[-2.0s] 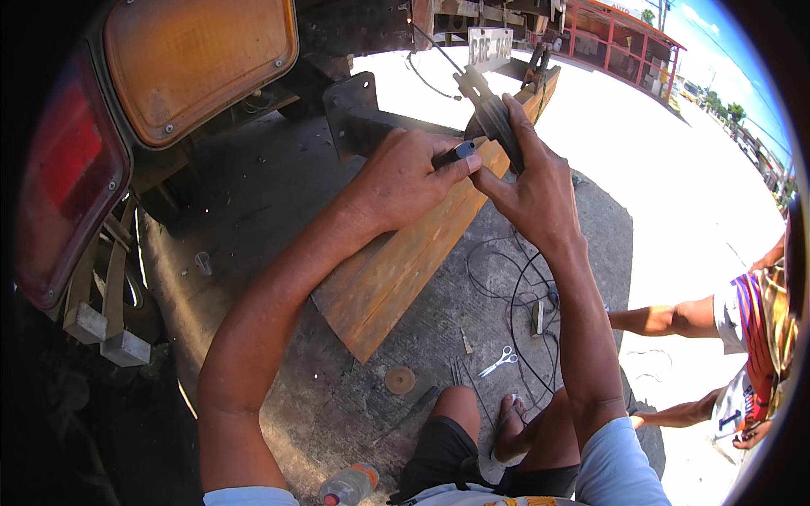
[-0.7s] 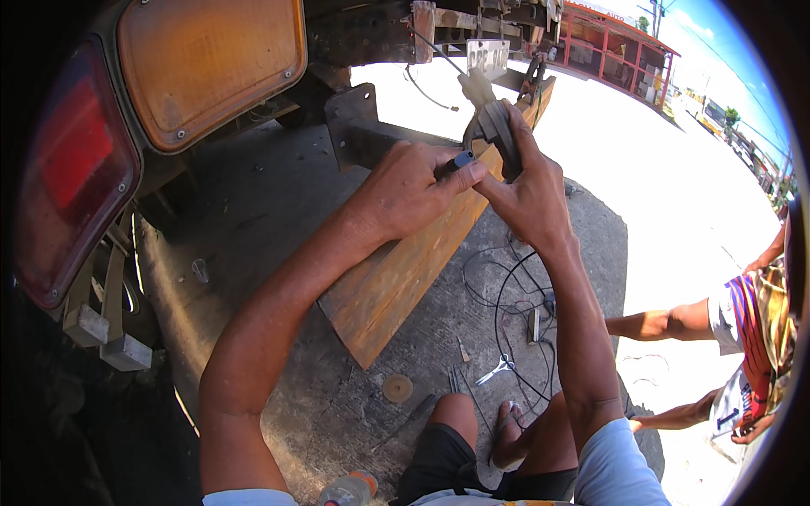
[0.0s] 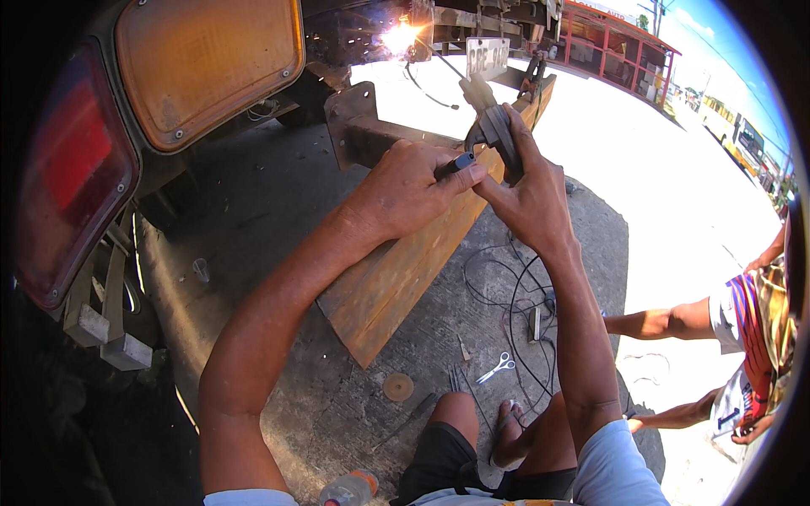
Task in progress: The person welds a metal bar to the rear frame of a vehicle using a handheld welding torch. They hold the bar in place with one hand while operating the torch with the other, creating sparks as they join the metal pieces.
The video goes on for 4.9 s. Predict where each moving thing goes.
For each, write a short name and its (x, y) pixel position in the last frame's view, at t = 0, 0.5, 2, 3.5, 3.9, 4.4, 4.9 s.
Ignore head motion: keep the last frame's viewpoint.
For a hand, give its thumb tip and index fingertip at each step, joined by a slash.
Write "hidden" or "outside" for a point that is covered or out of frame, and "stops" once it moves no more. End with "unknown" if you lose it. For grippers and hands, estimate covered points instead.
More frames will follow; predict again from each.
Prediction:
black welding electrode holder with rod: (499, 128) (499, 127) (500, 126) (496, 103) (487, 107) stops
left hand: (482, 174)/(456, 178) (486, 171)/(462, 174) (487, 173)/(467, 179) (477, 156)/(460, 157) (474, 162)/(456, 161) stops
right hand: (472, 170)/(511, 107) (470, 170)/(512, 107) (469, 168)/(512, 106) (465, 151)/(509, 81) (457, 154)/(503, 83) stops

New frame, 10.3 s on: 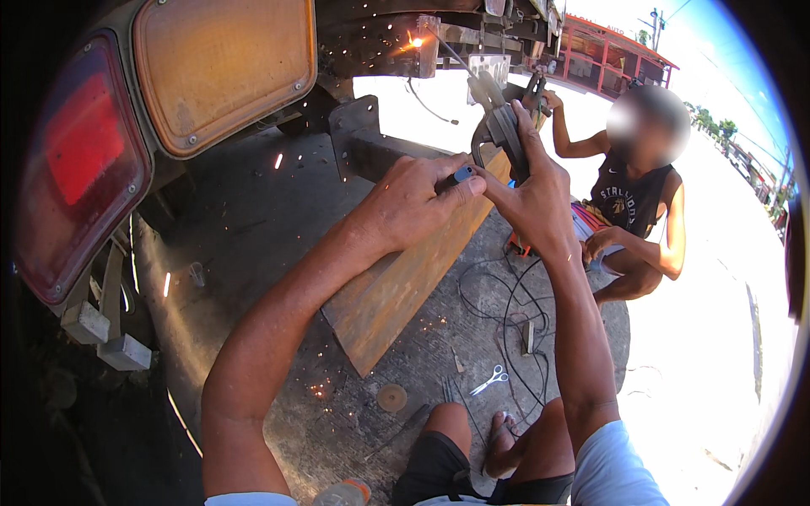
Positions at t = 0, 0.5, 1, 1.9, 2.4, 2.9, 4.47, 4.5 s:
black welding electrode holder with rod: (504, 124) (575, 216) (549, 231) (478, 131) (477, 127) (476, 128) (555, 239) (555, 239)
small black lighter-like stick: (454, 178) (440, 183) (434, 190) (444, 181) (443, 181) (442, 180) (441, 197) (440, 196)
left hand: (487, 186)/(462, 164) (474, 184)/(454, 167) (468, 190)/(447, 166) (477, 183)/(454, 176) (481, 186)/(458, 171) (479, 187)/(458, 166) (470, 201)/(444, 172) (469, 201)/(442, 173)
right hand: (472, 171)/(518, 105) (539, 223)/(579, 204) (513, 241)/(560, 210) (458, 172)/(497, 115) (457, 169)/(494, 115) (455, 167)/(493, 116) (534, 250)/(567, 227) (535, 251)/(569, 226)

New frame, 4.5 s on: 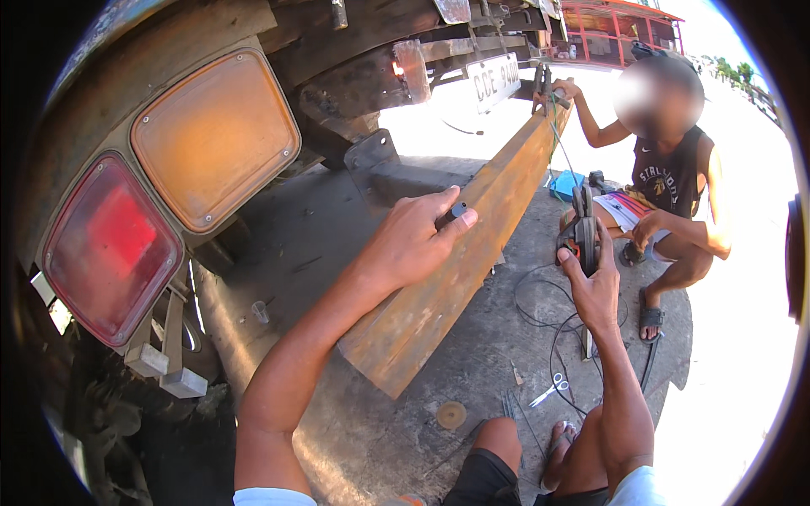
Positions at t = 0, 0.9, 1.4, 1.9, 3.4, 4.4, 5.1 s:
black welding electrode holder with rod: (585, 235) (648, 231) (722, 231) (594, 209) (417, 149) (418, 163) (419, 157)
small black lighter-like stick: (451, 215) (451, 185) (454, 179) (444, 206) (420, 261) (413, 261) (444, 262)
left hand: (475, 216)/(452, 191) (464, 207)/(430, 218) (467, 201)/(433, 209) (465, 211)/(418, 225) (448, 237)/(420, 231) (440, 237)/(408, 232) (451, 225)/(431, 202)
right hand: (564, 252)/(598, 219) (644, 263)/(654, 243) (711, 275)/(699, 276) (595, 252)/(599, 234) (450, 170)/(443, 145) (443, 181)/(443, 158) (446, 176)/(449, 153)

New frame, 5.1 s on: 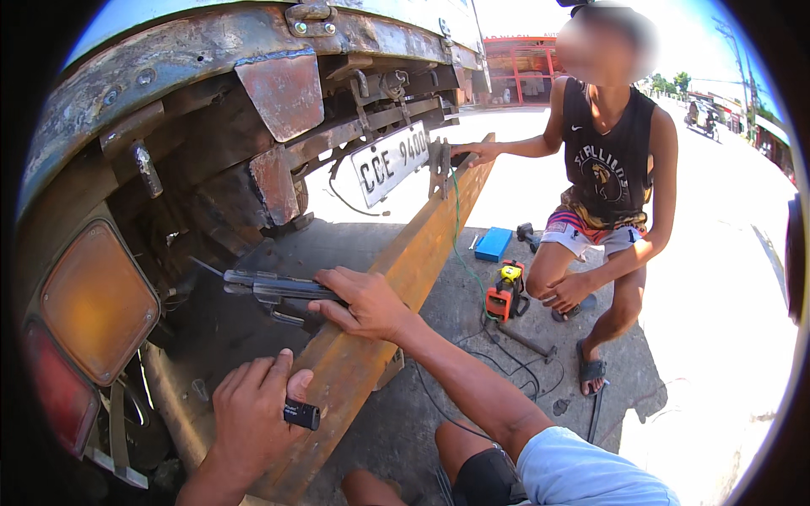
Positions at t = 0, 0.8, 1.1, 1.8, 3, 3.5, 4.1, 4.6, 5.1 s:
black welding electrode holder with rod: (286, 288) (290, 284) (288, 284) (284, 281) (364, 211) (350, 201) (342, 199) stops
small black lighter-like stick: (300, 414) hidden hidden (259, 408) (360, 298) (348, 308) (341, 310) stops
right hand: (315, 307)/(319, 279) (320, 304)/(326, 276) (319, 304)/(324, 275) (318, 302)/(322, 274) (383, 268)/(392, 217) (372, 256)/(381, 207) (365, 256)/(375, 208) (362, 252)/(371, 207) (361, 251)/(370, 204)

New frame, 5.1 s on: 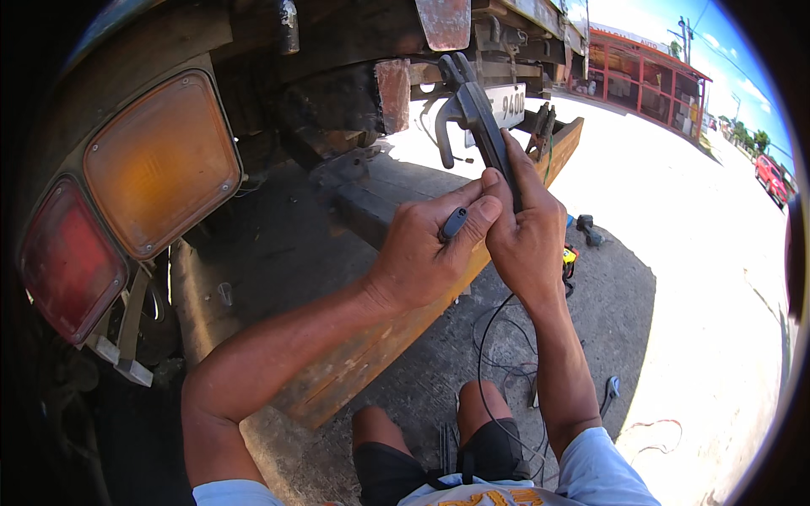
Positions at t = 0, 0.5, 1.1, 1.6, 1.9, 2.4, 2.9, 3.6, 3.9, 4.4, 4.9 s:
right hand: (490, 175)/(504, 135) (489, 167)/(504, 133) (492, 163)/(507, 131) (490, 161)/(504, 128) (486, 163)/(501, 130) (487, 163)/(501, 130) (486, 160)/(499, 125) (484, 159)/(495, 124) (484, 161)/(500, 126) (483, 160)/(496, 122) (483, 159)/(496, 121)

